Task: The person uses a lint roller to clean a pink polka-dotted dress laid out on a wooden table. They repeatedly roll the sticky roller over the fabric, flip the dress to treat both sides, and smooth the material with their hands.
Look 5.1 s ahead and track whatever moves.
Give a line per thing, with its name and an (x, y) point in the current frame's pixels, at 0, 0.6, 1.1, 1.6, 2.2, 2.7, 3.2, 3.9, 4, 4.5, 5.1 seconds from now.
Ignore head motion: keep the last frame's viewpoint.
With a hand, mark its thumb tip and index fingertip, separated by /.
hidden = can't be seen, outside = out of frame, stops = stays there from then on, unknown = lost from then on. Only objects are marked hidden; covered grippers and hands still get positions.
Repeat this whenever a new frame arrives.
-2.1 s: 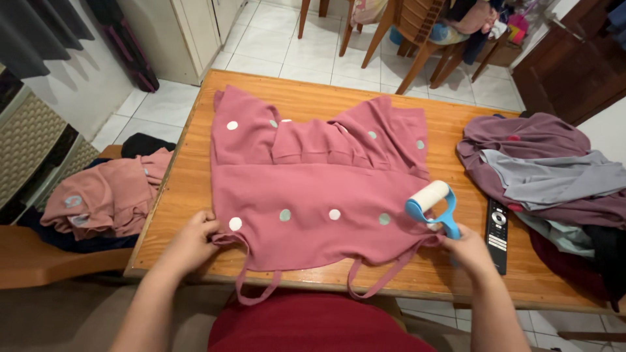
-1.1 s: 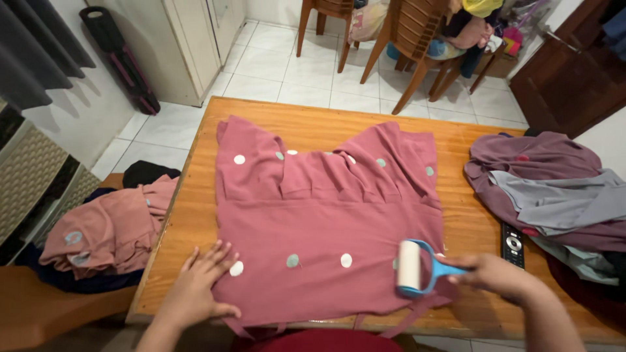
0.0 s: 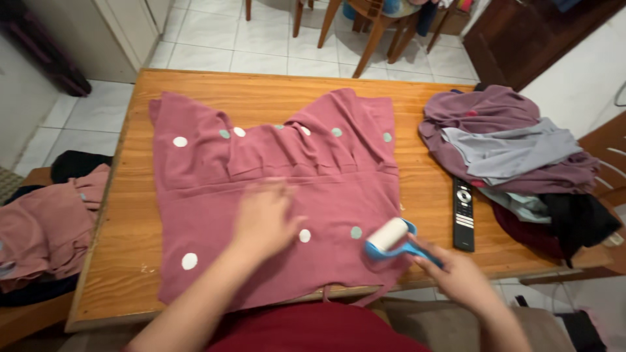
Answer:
pink polka-dotted dress: (282, 196) (275, 197) (278, 196) (274, 203) (276, 213) (274, 215) (273, 210) (272, 203) (274, 204) (272, 205) (273, 210)
blue lint roller: (396, 243) (338, 151) (371, 197) (361, 170) (380, 169) (377, 159) (369, 136) (393, 212) (374, 202) (333, 135) (349, 146)
left hand: (300, 220)/(287, 186) (333, 243)/(317, 191) (336, 243)/(320, 192) (318, 259)/(319, 215) (355, 228)/(347, 183) (355, 230)/(345, 186) (355, 232)/(346, 193) (327, 205)/(315, 166) (321, 212)/(297, 170) (324, 213)/(303, 170) (324, 214)/(303, 172)
right hand: (414, 259)/(411, 239) (344, 160)/(346, 149) (380, 215)/(381, 199) (369, 191)/(371, 179) (384, 183)/(387, 169) (386, 176)/(387, 162) (373, 146)/(376, 131) (408, 230)/(408, 213) (386, 220)/(385, 203) (338, 147)/(341, 134) (358, 158)/(359, 148)

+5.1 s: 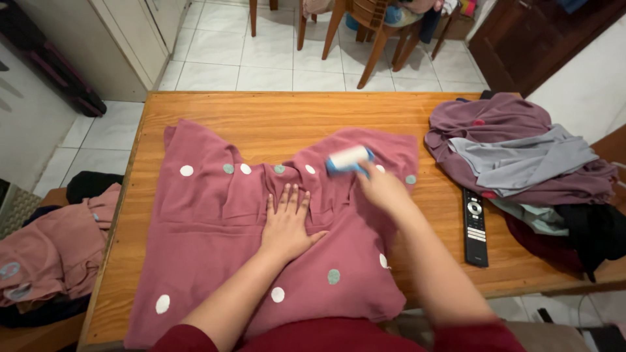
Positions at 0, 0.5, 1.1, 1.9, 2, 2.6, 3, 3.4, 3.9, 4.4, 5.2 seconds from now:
pink polka-dotted dress: (274, 231) (270, 230) (272, 233) (249, 237) (248, 238) (247, 234) (230, 235) (234, 236) (236, 236) (239, 229) (278, 236)
blue lint roller: (352, 162) (382, 222) (371, 200) (340, 252) (336, 255) (344, 254) (402, 232) (385, 241) (351, 207) (403, 200) (437, 220)
left hand: (326, 234)/(305, 190) (326, 233)/(303, 192) (163, 264)/(134, 256) (301, 263)/(296, 233) (309, 268)/(308, 235) (304, 291)/(299, 237) (280, 311)/(284, 253) (327, 261)/(308, 205) (324, 263)/(301, 205) (315, 191)/(314, 171) (263, 148)/(258, 146)
right hand: (361, 175)/(362, 164) (389, 244)/(389, 221) (378, 229)/(385, 222) (355, 282)/(357, 246) (358, 273)/(353, 245) (368, 254)/(355, 241) (424, 235)/(423, 226) (401, 262)/(396, 243) (365, 227)/(361, 210) (404, 226)/(414, 218) (441, 253)/(441, 242)

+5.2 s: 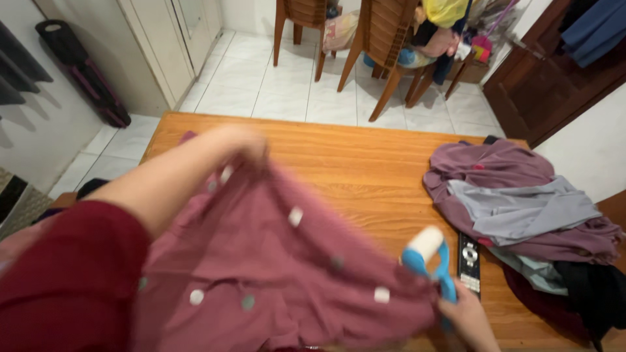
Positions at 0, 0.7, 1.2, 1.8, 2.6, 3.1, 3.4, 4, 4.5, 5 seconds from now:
pink polka-dotted dress: (264, 264) (243, 257) (240, 261) (225, 259) (238, 254) (231, 252) (231, 254) (227, 261) (236, 271) (281, 276)
blue lint roller: (432, 260) (409, 267) (328, 265) (395, 294) (321, 197) (382, 237) (300, 183) (407, 245) (379, 240) (362, 207)
left hand: (255, 175)/(252, 172) (250, 318)/(257, 260) (292, 291)/(265, 225) (287, 285)/(261, 218) (305, 261)/(277, 206) (304, 262)/(277, 206) (305, 265)/(279, 207) (298, 254)/(287, 223) (224, 333)/(213, 278) (200, 204)/(196, 162)
right hand: (435, 296)/(435, 284) (415, 302)/(411, 290) (342, 287)/(338, 264) (412, 318)/(408, 291) (334, 204)/(330, 193) (399, 246)/(393, 232) (318, 193)/(314, 182) (413, 270)/(432, 236) (381, 265)/(376, 244) (372, 237)/(374, 225)

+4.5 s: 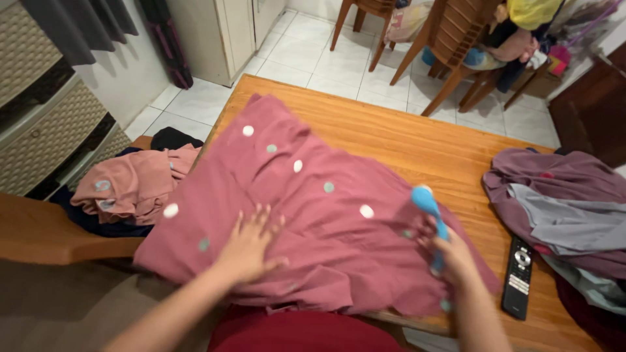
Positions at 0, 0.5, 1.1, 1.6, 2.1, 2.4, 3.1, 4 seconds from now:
pink polka-dotted dress: (298, 217) (334, 231) (321, 241) (324, 221) (306, 217) (305, 220) (314, 214) (317, 219)
blue lint roller: (430, 217) (418, 185) (431, 215) (420, 189) (405, 248) (334, 210) (407, 254) (402, 239)
left hand: (287, 263)/(282, 216) (274, 154)/(275, 116) (235, 211)/(248, 208) (277, 146)/(264, 112) (289, 259)/(282, 209) (301, 244)/(266, 183) (305, 239)/(281, 185) (307, 184)/(291, 170)
right hand: (430, 240)/(427, 221) (424, 214)/(427, 204) (439, 242)/(433, 229) (436, 220)/(434, 202) (428, 276)/(422, 249) (352, 232)/(346, 210) (428, 275)/(414, 250) (425, 259)/(415, 234)

